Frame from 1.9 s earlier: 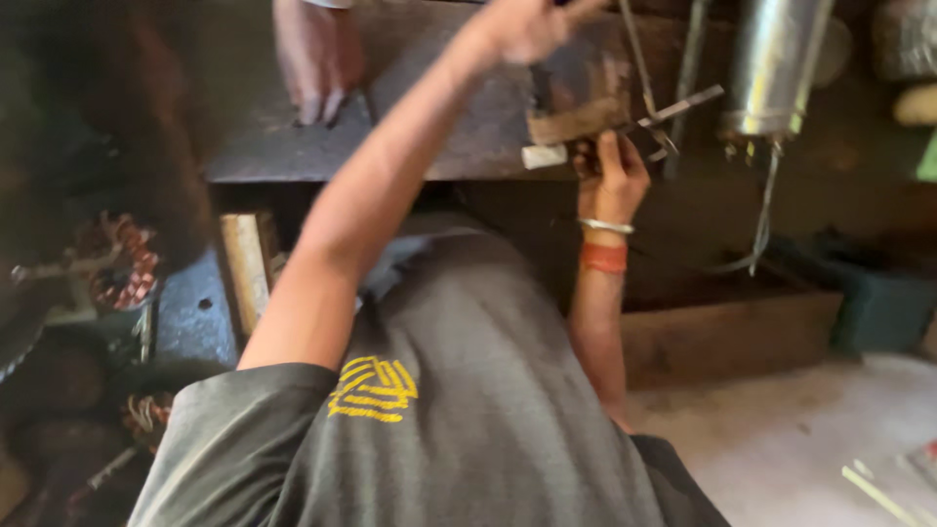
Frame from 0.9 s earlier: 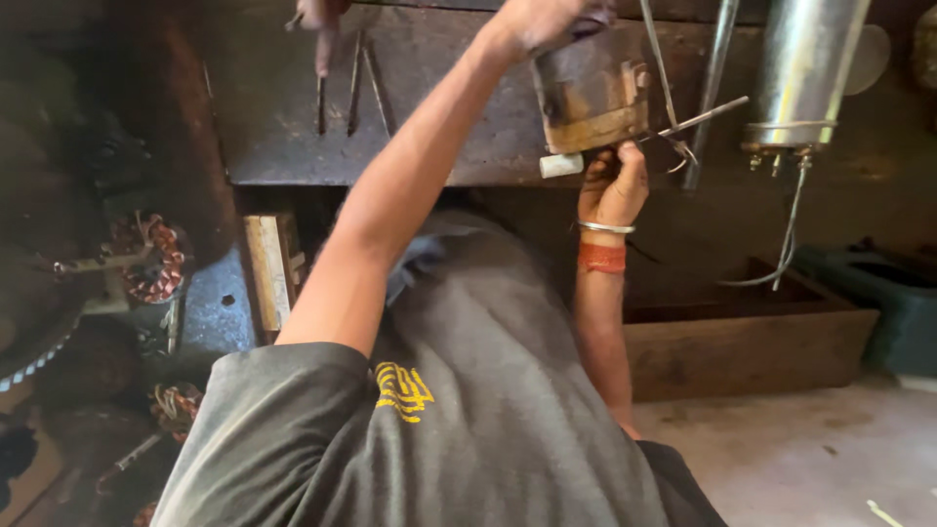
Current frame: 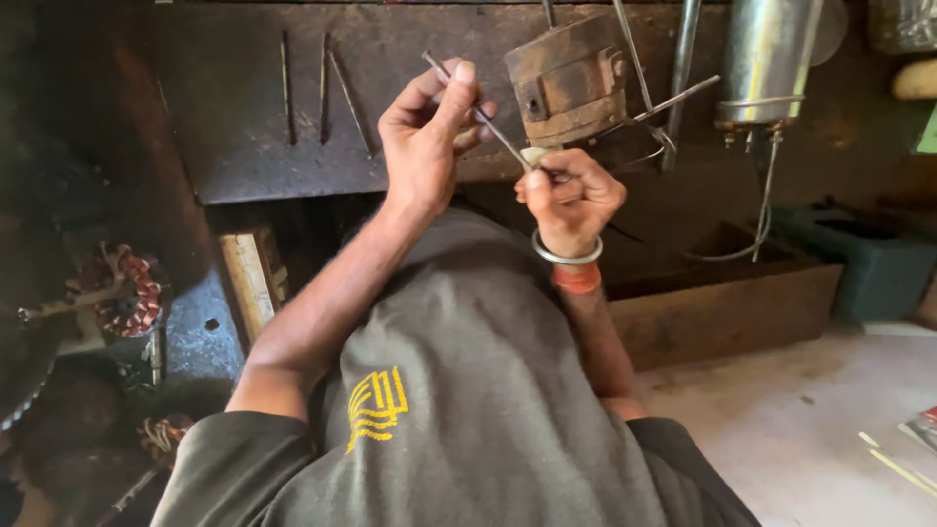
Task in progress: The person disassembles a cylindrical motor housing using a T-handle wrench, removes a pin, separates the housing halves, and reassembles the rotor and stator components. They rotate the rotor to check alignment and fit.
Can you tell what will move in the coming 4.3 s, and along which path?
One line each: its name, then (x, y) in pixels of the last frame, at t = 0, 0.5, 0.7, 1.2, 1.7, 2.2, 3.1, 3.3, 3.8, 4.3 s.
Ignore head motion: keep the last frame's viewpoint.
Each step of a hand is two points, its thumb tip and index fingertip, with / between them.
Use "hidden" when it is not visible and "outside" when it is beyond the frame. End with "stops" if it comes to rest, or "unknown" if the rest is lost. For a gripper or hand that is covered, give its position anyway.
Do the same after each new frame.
long thin bolt: (480, 114) (448, 112) (448, 108) (430, 101) (450, 123) (437, 97) (377, 62) (341, 84) (328, 85) (315, 86)
left hand: (465, 75)/(469, 67) (448, 98)/(446, 85) (436, 101)/(441, 71) (422, 96)/(433, 59) (436, 103)/(441, 65) (430, 91)/(438, 52) (392, 78)/(384, 58) (361, 82)/(319, 51) (290, 71)/(276, 34) (566, 186)/(570, 54)
right hand: (540, 171)/(548, 161) (507, 159)/(519, 147) (512, 152)/(510, 141) (518, 122)/(507, 125) (514, 124)/(502, 97) (510, 124)/(511, 87) (572, 147)/(563, 133) (575, 164)/(571, 158) (618, 183)/(621, 178) (720, 168)/(691, 147)

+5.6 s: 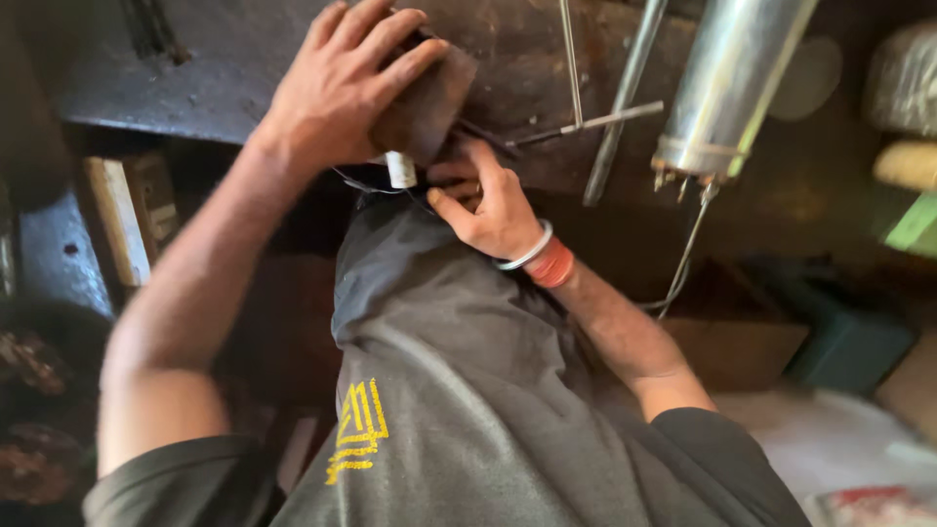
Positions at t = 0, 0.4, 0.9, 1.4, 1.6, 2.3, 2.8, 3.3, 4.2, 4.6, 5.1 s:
rusty motor body (stator): (410, 95) (393, 112) (383, 120) (379, 119) (381, 120) (400, 118) (397, 118) (401, 117) (432, 117) (440, 124) (442, 124)
round motor end cap with center hole: (444, 105) (422, 129) (415, 137) (457, 169) (485, 194) (594, 270) (597, 229) (526, 52) (564, 64) stops
white cylindrical capacitor with wire: (401, 170) (371, 177) (363, 181) (363, 176) (366, 177) (387, 177) (380, 183) (386, 181) (402, 179) stops
left hand: (398, 139)/(439, 42) (366, 150)/(441, 59) (363, 146)/(426, 67) (363, 143)/(422, 68) (363, 139)/(421, 66) (387, 168)/(443, 72) (388, 174)/(447, 76) (384, 154)/(426, 54) (406, 147)/(441, 52) (403, 147)/(451, 59) (402, 158)/(454, 61)
right hand: (442, 184)/(455, 148) (386, 192)/(468, 80) (379, 167)/(438, 72) (413, 206)/(487, 123) (439, 229)/(520, 154) (511, 279)/(676, 319) (522, 245)/(696, 242) (484, 77)/(605, 10) (481, 155)/(486, 176) (488, 158)/(487, 187) (496, 153)/(492, 183)

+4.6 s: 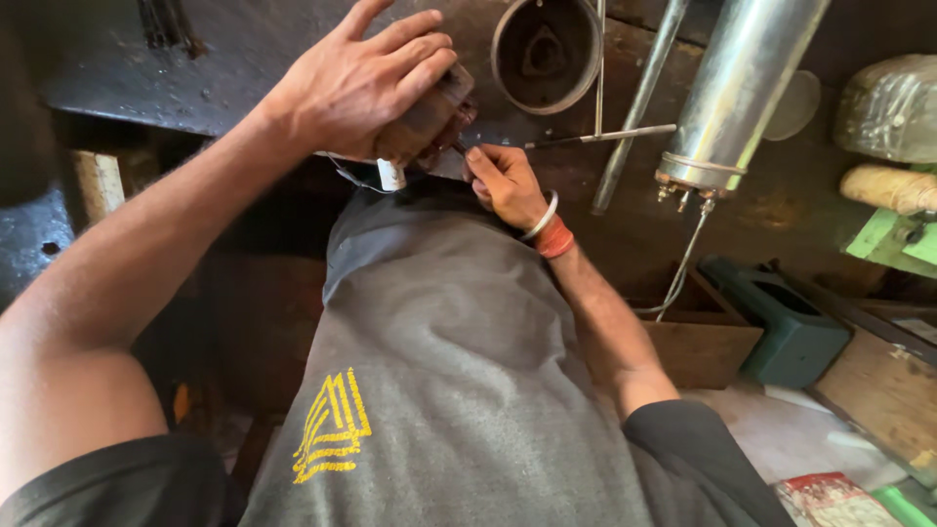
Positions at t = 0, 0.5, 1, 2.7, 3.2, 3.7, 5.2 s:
rusty motor body (stator): (427, 114) (430, 114) (423, 106) (457, 105) hidden hidden (501, 107)
white cylindrical capacitor with wire: (391, 174) (391, 176) (384, 166) (438, 163) hidden hidden (473, 169)
steel-handled hammer: (644, 88) (644, 88) (644, 88) (633, 212) (562, 247) (568, 258) (555, 287)
left hand: (391, 137)/(446, 48) (391, 148)/(451, 49) (377, 142)/(435, 25) (428, 127)/(514, 57) unknown
right hand: (472, 151)/(471, 181) (478, 147)/(474, 177) (386, 163)/(458, 47) (655, 198)/(622, 188) (575, 242)/(569, 218) (577, 251)/(552, 242) (563, 288)/(555, 263)

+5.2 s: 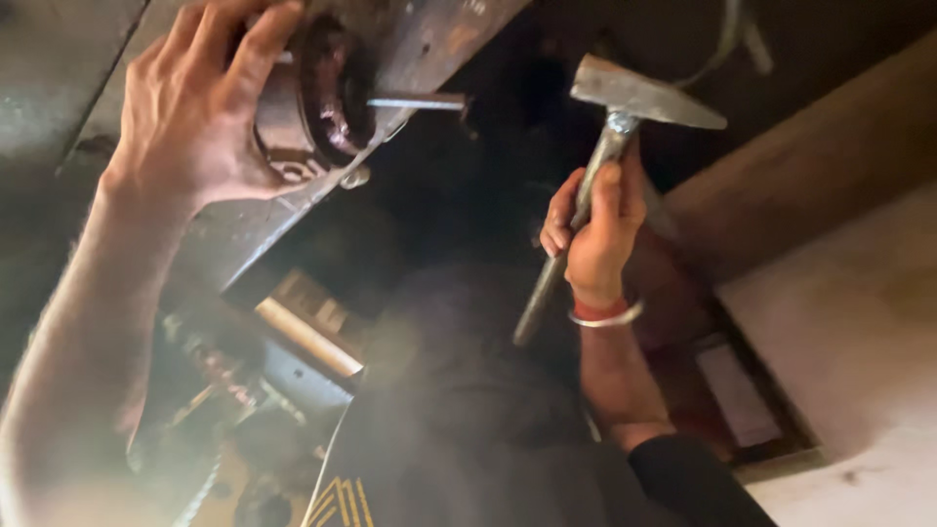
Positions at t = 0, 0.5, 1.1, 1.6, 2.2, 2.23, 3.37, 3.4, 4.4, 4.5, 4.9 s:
rusty motor body (stator): (307, 102) (369, 82) (430, 109) (364, 135) (376, 121) (376, 121) (376, 121) (376, 121) (376, 121) (379, 122) (398, 108)
rotor with shaft and slotted end cap: hidden (310, 103) (364, 111) (313, 136) (354, 85) (354, 85) (354, 85) (354, 85) (354, 85) (355, 83) (368, 79)
white cylindrical capacitor with wire: (354, 177) hidden hidden hidden hidden hidden (383, 211) (386, 210) (177, 204) stops
steel-handled hammer: (597, 176) (701, 44) outside stops
left hand: (325, 148)/(292, 5) (335, 170)/(285, 19) (358, 201)/(290, 97) (350, 219)/(340, 209) (333, 208)/(345, 210) (336, 205)/(348, 210) (347, 183)/(354, 212) (344, 184)/(353, 213) (227, 167)/(210, 173) (264, 173)/(203, 152) (279, 177)/(191, 91)
right hand: (614, 166)/(604, 126) outside outside (293, 227)/(257, 225) (343, 214)/(316, 205) (344, 214)/(317, 204) (308, 222)/(303, 211) (307, 216)/(306, 206) (381, 180)/(368, 90) (388, 185)/(384, 51) (396, 175)/(394, 27)

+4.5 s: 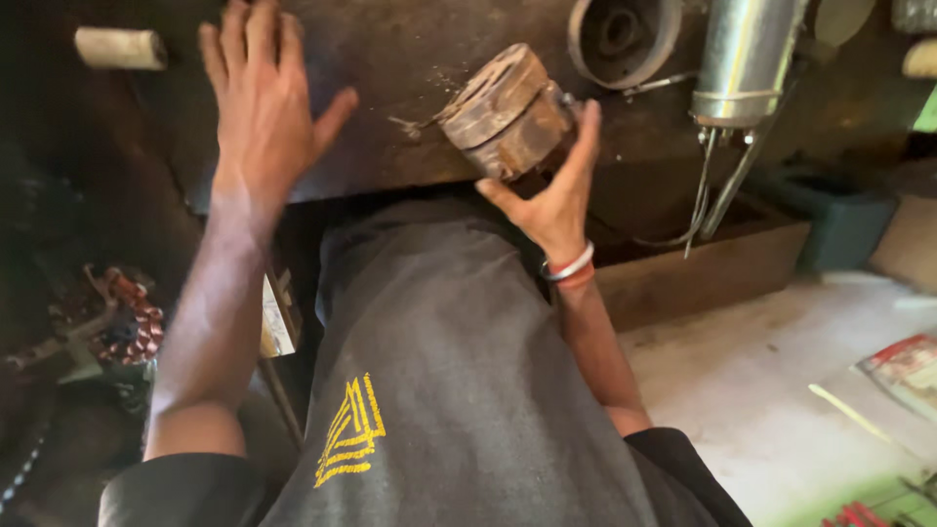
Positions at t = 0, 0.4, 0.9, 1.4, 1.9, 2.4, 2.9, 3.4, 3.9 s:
rusty motor body (stator): (524, 135) (517, 133) (517, 141) (521, 146) (517, 159) (545, 175) (643, 183) outside outside
rotor with shaft and slotted end cap: (492, 95) (479, 96) (475, 119) (475, 124) (462, 138) (437, 132) (339, 83) (373, 164) (390, 147)
left hand: (346, 96)/(291, 31) (351, 109)/outside (445, 159)/(528, 73) (437, 164)/(521, 84) (437, 184)/(503, 81) (415, 178)/(459, 60) (377, 161)/(308, 12) (303, 274)/(377, 116) (314, 254)/(392, 127)
right hand: (480, 180)/(595, 104) (470, 176)/(574, 91) (469, 187)/(569, 91) (479, 191)/(556, 91) (484, 209)/(552, 97) (511, 234)/(582, 110) (616, 239)/(700, 132) outside outside

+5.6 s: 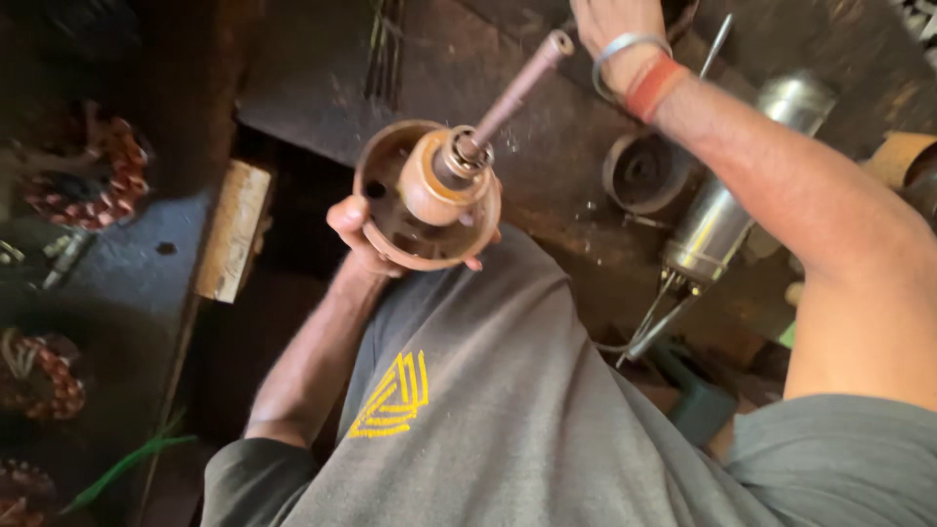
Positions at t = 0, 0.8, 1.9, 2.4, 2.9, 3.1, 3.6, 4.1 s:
rusty motor body (stator): hidden (658, 18) (616, 84) (616, 84) (616, 84) (616, 84) hidden hidden
round motor end cap with center hole: (646, 171) (646, 171) (646, 171) (641, 237) (668, 245) (673, 250) (682, 252) (624, 247)
rotor with shaft and slotted end cap: (435, 186) (446, 173) (417, 190) (427, 198) (452, 196) (467, 199) (482, 221) (495, 232)
left hand: (358, 213)/(451, 154) (382, 198)/(444, 127) (356, 204)/(412, 140) (378, 205)/(428, 140) (415, 208)/(455, 138) (440, 239)/(462, 133) (466, 298)/(466, 153) (481, 307)/(491, 163)
right hand: (594, 11)/outside (612, 34)/(713, 2) (579, 174)/(688, 124) (680, 257)/(638, 208) (675, 299)/(635, 214) (677, 319)/(632, 209) (661, 346)/(643, 206) (587, 327)/(608, 208)

